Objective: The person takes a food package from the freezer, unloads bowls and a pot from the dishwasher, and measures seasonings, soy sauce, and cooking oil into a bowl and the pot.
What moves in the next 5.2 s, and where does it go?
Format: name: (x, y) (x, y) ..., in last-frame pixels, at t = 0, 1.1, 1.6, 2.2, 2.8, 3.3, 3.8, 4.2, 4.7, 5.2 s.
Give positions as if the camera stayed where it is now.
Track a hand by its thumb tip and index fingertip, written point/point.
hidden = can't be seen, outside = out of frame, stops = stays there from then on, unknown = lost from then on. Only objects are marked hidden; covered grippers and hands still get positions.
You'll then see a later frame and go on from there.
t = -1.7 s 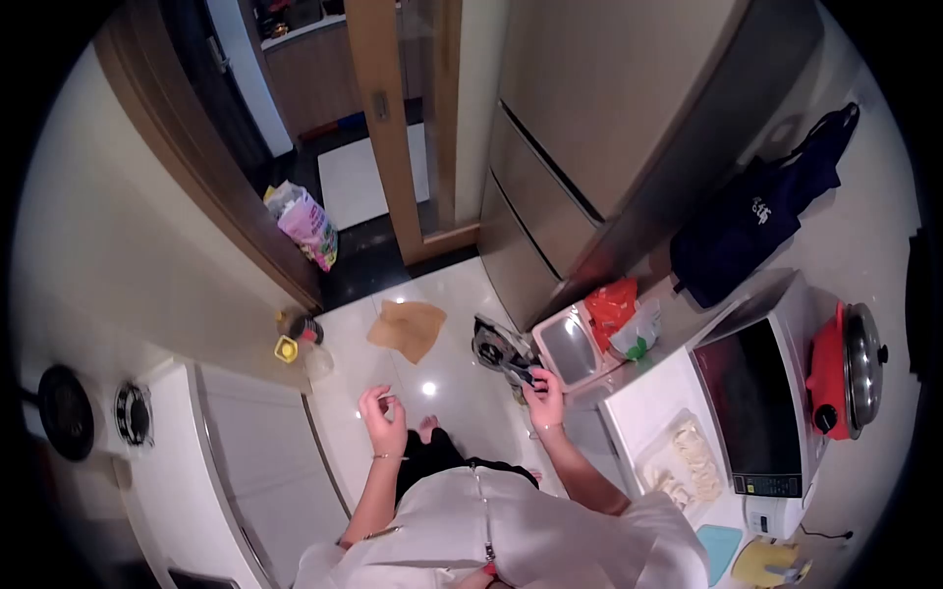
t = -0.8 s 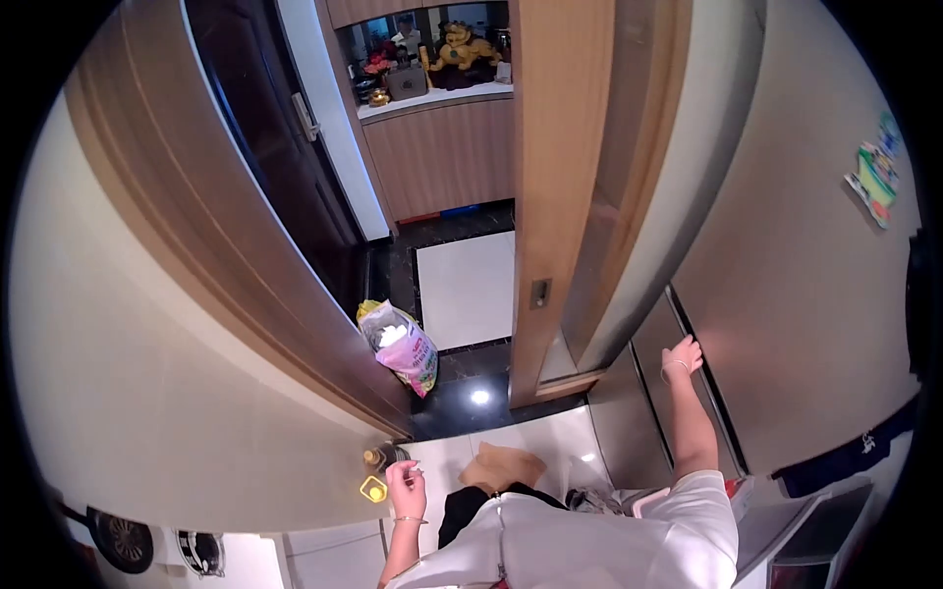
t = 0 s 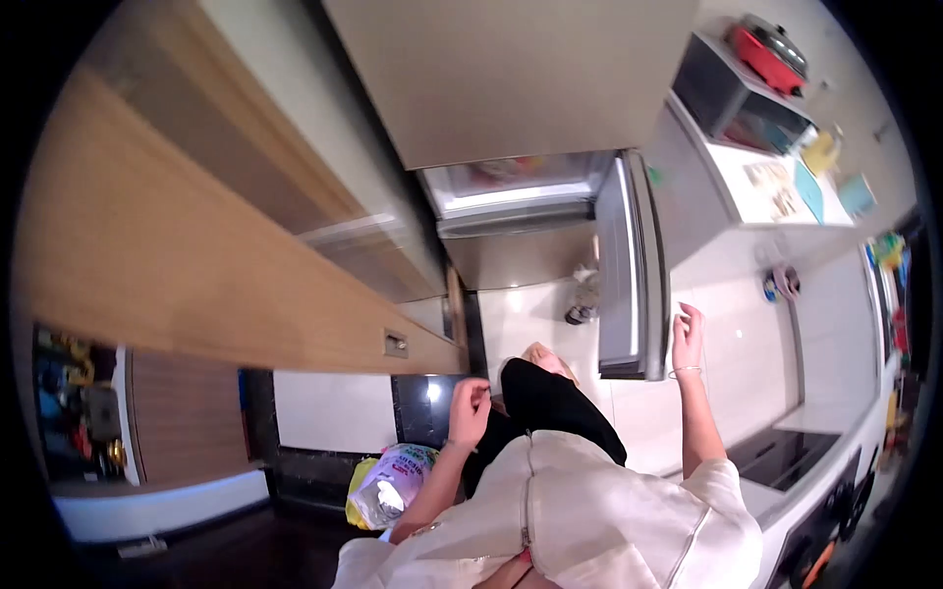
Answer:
silver freezer door: (634, 265) (681, 234) (706, 215) (706, 215) (706, 215) (706, 215) (706, 215) (706, 215) (706, 215) (688, 228)
clear plastic freezer drawer: (513, 180) (537, 186) (527, 203) (519, 212) (519, 212) (519, 212) (519, 212) (519, 212) (519, 212) (531, 192)
red and yellow dumpling package: (505, 168) (505, 168) (505, 168) (485, 173) (531, 135) (641, 172) (741, 204) (779, 192) (772, 188) (772, 188)
left hand: (485, 395)/(484, 385) (518, 173)/(512, 167) (532, 227)/(522, 211) (493, 260)/(485, 253) (533, 183)/(518, 166) (623, 188)/(619, 181) (625, 198)/(623, 191) (556, 216)/(552, 216) (556, 200)/(557, 208) (535, 166)/(533, 167)
right hand: (678, 317)/(681, 307) (762, 241)/(761, 238) (545, 187)/(542, 174) (516, 178)/(522, 177) (556, 108)/(552, 108) (664, 181)/(665, 164) (762, 200)/(767, 201) (790, 187)/(794, 194) (760, 224)/(759, 228) (737, 281)/(738, 286)

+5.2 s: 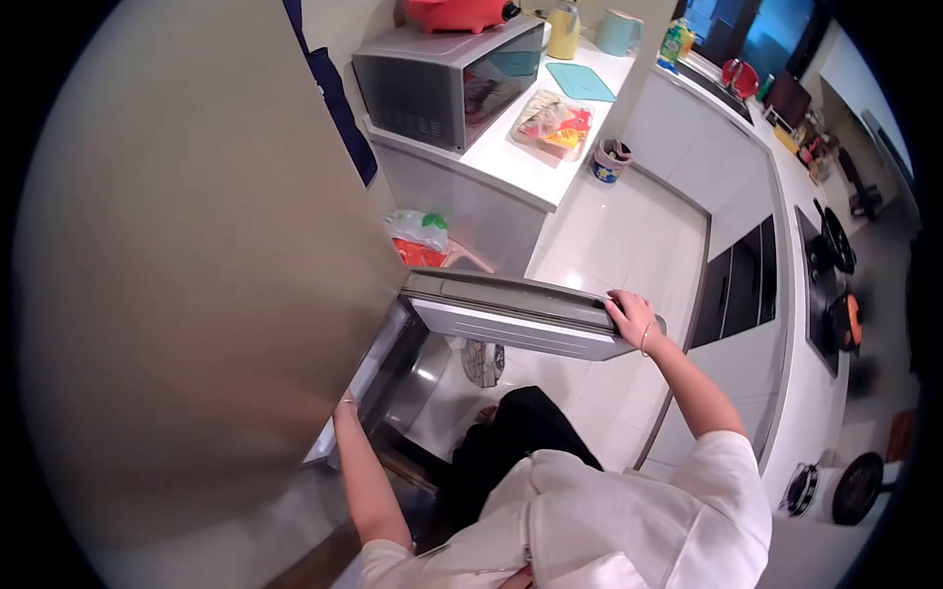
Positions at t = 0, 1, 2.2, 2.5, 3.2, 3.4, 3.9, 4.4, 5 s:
silver freezer door: (523, 314) (420, 431) (379, 373) stops
clear plastic freezer drawer: (361, 380) (373, 476) hidden hidden hidden hidden hidden hidden hidden
left hand: (341, 368)/(341, 367) (461, 506)/(446, 504) (731, 126)/(739, 126) (752, 93)/(753, 92) (660, 108)/(659, 111) (636, 119)/(633, 119) (635, 118)/(634, 120) (660, 94)/(660, 98) (705, 83)/(706, 82)
right hand: (609, 304)/(611, 297) (627, 462)/(616, 441) (677, 362)/(677, 365) (705, 381)/(700, 386) (715, 203)/(713, 207) (717, 205)/(715, 209) (712, 187)/(710, 192) (723, 141)/(722, 143) (740, 177)/(739, 179)

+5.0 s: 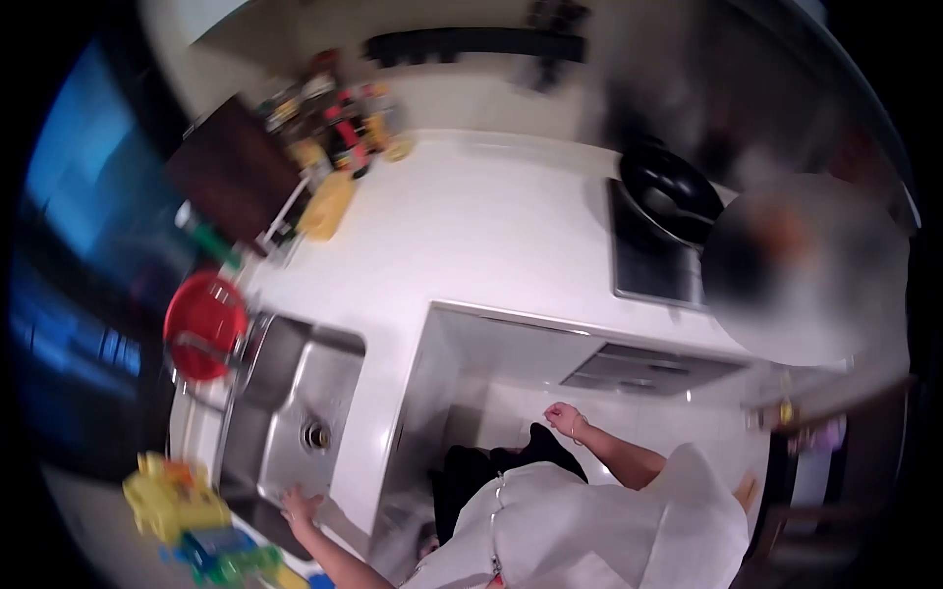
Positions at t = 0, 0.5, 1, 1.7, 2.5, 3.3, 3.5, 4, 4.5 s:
black dishwasher drawer with plate rack: hidden hidden (672, 364) (662, 370) (656, 404) (642, 423) stops
left hand: (311, 501)/(294, 486) (314, 409)/(311, 388) (458, 405)/(450, 385) (549, 481)/(549, 459) (580, 452)/(589, 432) (587, 457)/(600, 440) (598, 458)/(608, 441) (604, 459)/(613, 443) (611, 456)/(619, 442)
right hand: (544, 414)/(546, 414) (573, 439)/(575, 444) (669, 390)/(667, 389) (673, 367)/(673, 366) (668, 433)/(666, 440) (672, 426)/(670, 429) (669, 422)/(666, 427) (670, 415)/(668, 419) (669, 416)/(667, 417)

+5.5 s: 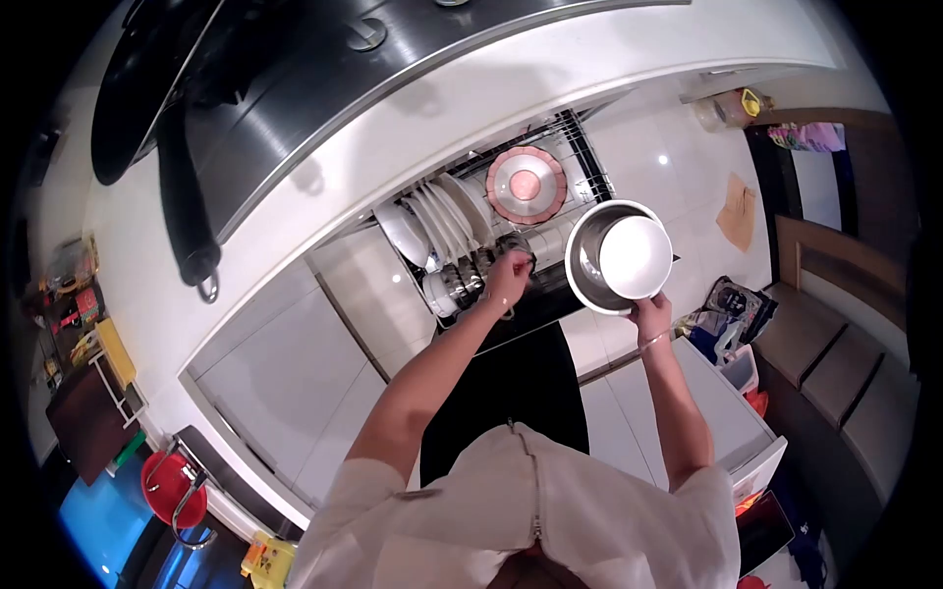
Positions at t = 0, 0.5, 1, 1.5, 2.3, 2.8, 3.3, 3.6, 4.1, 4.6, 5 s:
steel bowl stack with small white bowl inside: (619, 256) (648, 284) (654, 301) (674, 364) (631, 326) (608, 269) (571, 279) (561, 288) (541, 289) (547, 282) (587, 261)
large white bowl with dark rim: (616, 259) (625, 302) (627, 315) (635, 325) (634, 301) (611, 276) (579, 276) (572, 279) (557, 278) (537, 244) (497, 233)
pink and white scalloped bowl: (526, 184) (525, 185) (537, 192) (563, 247) (545, 210) (530, 183) (506, 187) stops
left hand: (529, 269)/(527, 258) (523, 213)/(523, 215) (534, 224)/(526, 212) (536, 275)/(532, 264) (538, 235)/(533, 225) (534, 211)/(538, 214) (536, 245)/(562, 243) (527, 251)/(551, 245) (507, 241)/(533, 235) (493, 225)/(529, 217) (444, 230)/(477, 215)
right hand: (634, 290)/(633, 285) (635, 335)/(633, 333) (634, 351)/(633, 347) (645, 355)/(642, 351) (642, 336)/(641, 329) (622, 315)/(621, 310) (600, 309)/(597, 302) (597, 316)/(595, 305) (583, 324)/(588, 297) (581, 324)/(594, 288) (616, 306)/(630, 273)

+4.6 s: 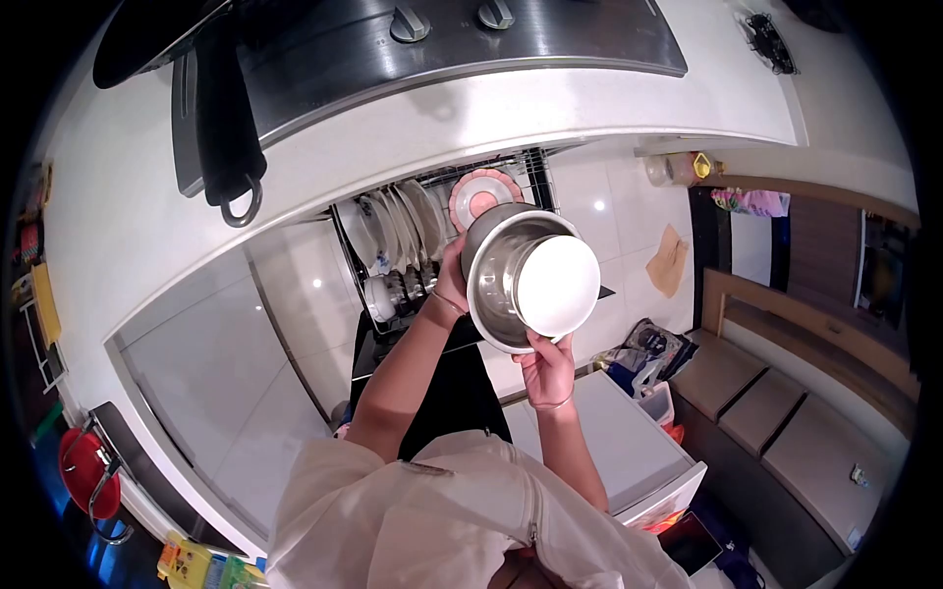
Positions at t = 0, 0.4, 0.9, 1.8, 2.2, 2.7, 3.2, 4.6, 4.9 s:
steel bowl stack with small white bowl inside: (535, 283) (562, 273) (512, 227) (493, 205) (487, 197) hidden hidden hidden hidden
large white bowl with dark rim: (505, 256) (465, 242) (357, 287) (158, 442) (168, 570) (171, 557) (152, 557) (161, 529) (95, 475)
left hand: (463, 234)/(496, 232) (413, 231)/(445, 223) (299, 293)/(337, 264) (204, 453)/(192, 418) (185, 559)/(182, 568) (187, 547)/(184, 538) (165, 543)/(166, 530) (186, 524)/(176, 519) (116, 466)/(115, 451)
right hand: (537, 333)/(549, 303) (567, 321)/(581, 295) (514, 264)/(528, 242) (482, 237)/(493, 226) (488, 248)/(499, 227) (155, 411)/(142, 405) (97, 455)/(96, 463) (136, 476)/(128, 478) (116, 410)/(111, 394)

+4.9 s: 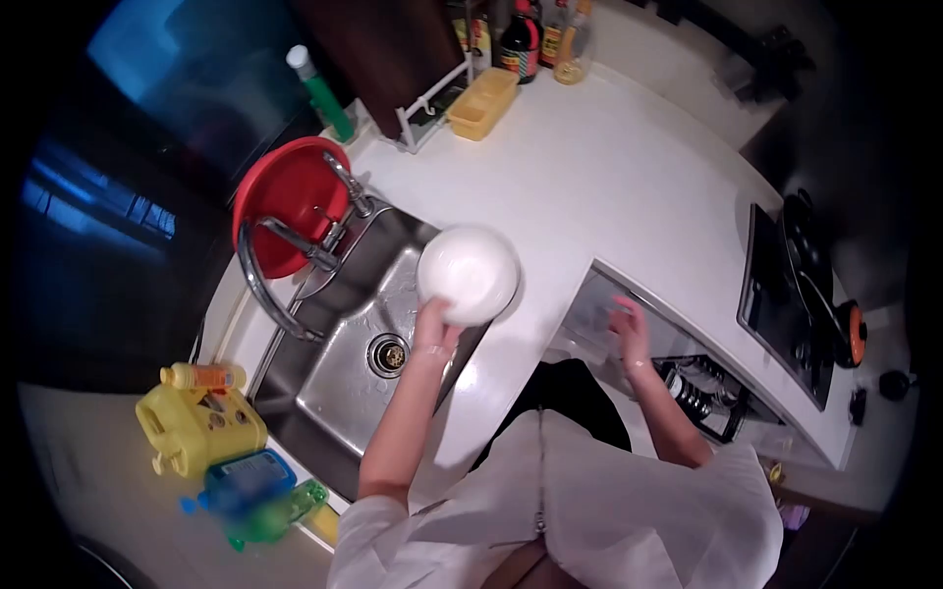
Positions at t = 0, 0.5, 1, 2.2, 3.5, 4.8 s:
black dishwasher drawer with plate rack: (700, 398) (700, 398) (700, 398) (699, 388) (738, 397) (738, 397)
large white bowl with dark rim: (469, 274) (556, 177) (677, 226) hidden hidden hidden
left hand: (445, 300)/(446, 288) (529, 191)/(535, 194) (664, 317)/(658, 310) (704, 405)/(705, 393) (652, 408)/(652, 401) (657, 398)/(652, 399)
right hand: (611, 317)/(613, 303) (670, 476)/(674, 472) (673, 474)/(672, 474) (689, 397)/(688, 393) (662, 448)/(661, 453) (684, 431)/(688, 431)

